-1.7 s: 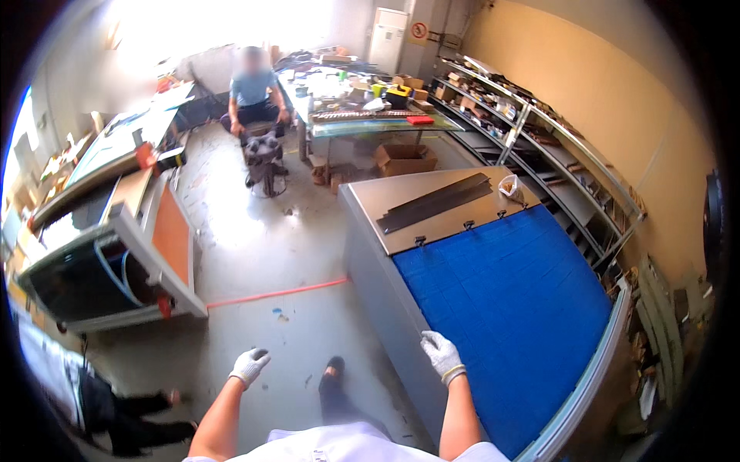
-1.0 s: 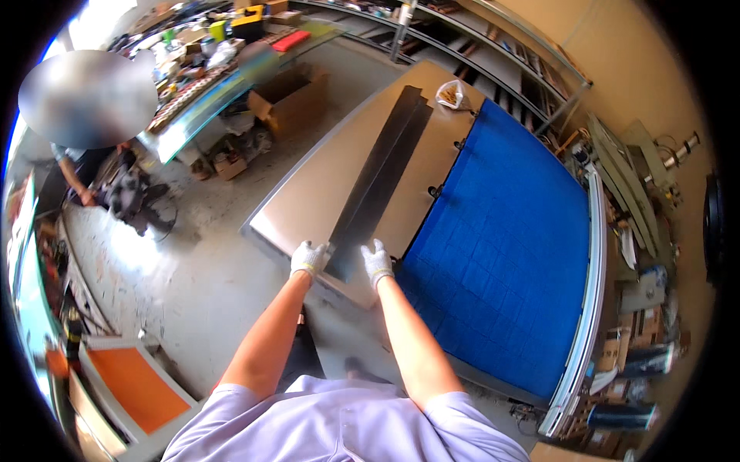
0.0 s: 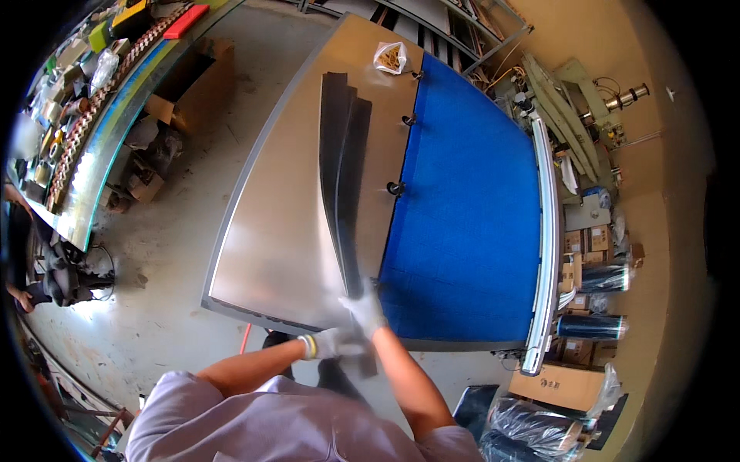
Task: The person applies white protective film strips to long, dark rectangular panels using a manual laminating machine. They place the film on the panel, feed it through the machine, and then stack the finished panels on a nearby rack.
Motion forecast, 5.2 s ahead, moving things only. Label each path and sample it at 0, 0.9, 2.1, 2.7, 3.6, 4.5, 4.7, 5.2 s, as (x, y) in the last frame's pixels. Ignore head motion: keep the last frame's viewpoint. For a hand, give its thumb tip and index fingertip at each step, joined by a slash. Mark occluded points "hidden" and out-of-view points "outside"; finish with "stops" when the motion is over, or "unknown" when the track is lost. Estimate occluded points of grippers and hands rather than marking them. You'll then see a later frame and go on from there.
stack of long dark film strips: (343, 196) (430, 221) (431, 193) (423, 207) (331, 252) (345, 256) stops
left hand: (362, 351)/(363, 344) (489, 178)/(499, 166) unknown
right hand: (339, 298)/(360, 274) (410, 391)/(440, 358) (364, 336)/(416, 296) (400, 358)/(446, 324) (345, 313)/(344, 306) (356, 328)/(352, 322) (354, 327)/(351, 320) (358, 339)/(352, 330)

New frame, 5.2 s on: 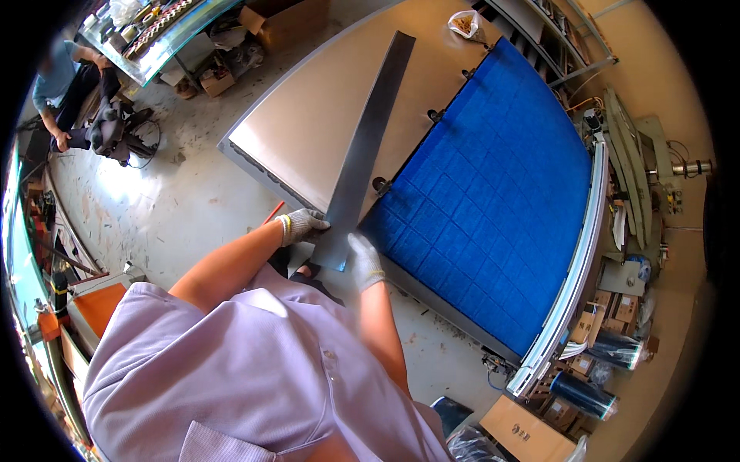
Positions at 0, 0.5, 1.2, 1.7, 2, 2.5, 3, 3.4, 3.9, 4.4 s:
stack of long dark film strips: (367, 143) (373, 146) (373, 120) (350, 102) (338, 94) (348, 88) (334, 63) (375, 34) (414, 30) (416, 36)
left hand: (330, 225)/(330, 228) (342, 249)/(342, 248) (319, 243)/(322, 242) (133, 240)/(134, 239) (122, 232)/(122, 231) (262, 81)/(267, 88) (353, 13)/(365, 31) outside/(406, 10) outside (441, 5)/(435, 8)
right hand: (347, 237)/(346, 230) (345, 231)/(363, 228) (322, 216)/(355, 204) (280, 201)/(311, 188) (268, 186)/(300, 178) (262, 162)/(295, 164) (233, 163)/(265, 167) (291, 82)/(310, 93) (355, 84)/(360, 86) (386, 69)/(386, 72)

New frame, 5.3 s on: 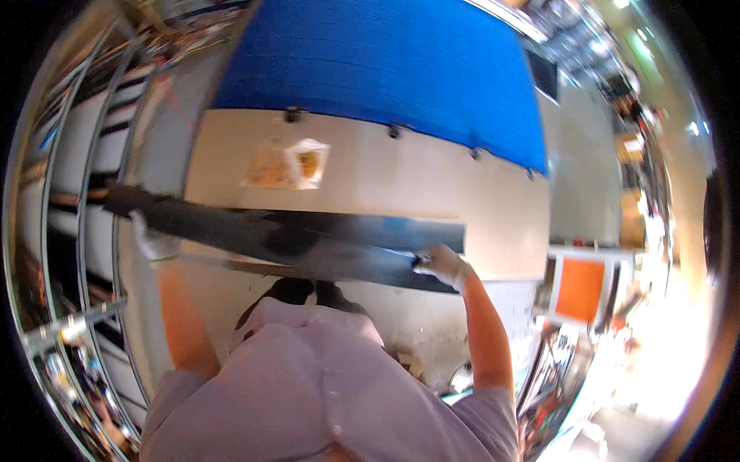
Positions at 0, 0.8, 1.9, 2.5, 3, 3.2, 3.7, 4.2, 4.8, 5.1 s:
stack of long dark film strips: (335, 228) (335, 228) (335, 228) (335, 228) (335, 228) (335, 228) (309, 234) (255, 227) stops
dark film strip with white backing: (277, 240) (418, 244) (464, 273) (460, 268) (334, 231) (327, 229) hidden hidden hidden hidden
left hand: (131, 218)/(147, 194) (411, 239)/(453, 239) (460, 268)/(510, 278) (474, 269)/(509, 247) (209, 205)/(210, 201) (207, 231)/(186, 237) (277, 248)/(282, 208) (199, 254)/(175, 240) (150, 290)/(145, 289) (134, 287)/(131, 287)
right hand: (419, 270)/(419, 260) (493, 283)/(484, 281) (528, 316)/(519, 300) (525, 312)/(520, 296) (474, 246)/(472, 240) (451, 243)/(471, 221) (423, 260)/(419, 226) (377, 254)/(384, 218) (294, 240)/(292, 202) (293, 235)/(294, 200)

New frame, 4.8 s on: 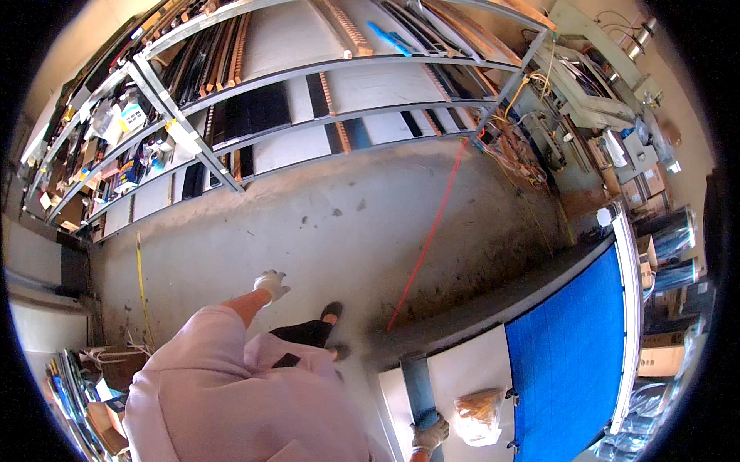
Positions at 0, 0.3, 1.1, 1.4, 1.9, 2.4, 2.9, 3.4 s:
bundle of long black strips: (317, 95) (317, 95) (317, 95) (325, 96) (322, 100) (327, 88) (381, 131) (500, 361)
left hand: (289, 290)/(283, 275) (280, 262)/(275, 249) (309, 128)/(310, 136) (309, 129)/(312, 134) (303, 165)/(305, 168) (296, 160)/(309, 171) (320, 116)/(333, 123) (430, 194)/(446, 205)
right hand: (410, 426)/(441, 415) (415, 424)/(442, 414) (347, 271)/(364, 274) (337, 268)/(350, 272) (317, 160)/(343, 153) (310, 160)/(331, 149) (308, 293)/(352, 271) (342, 423)/(384, 428)

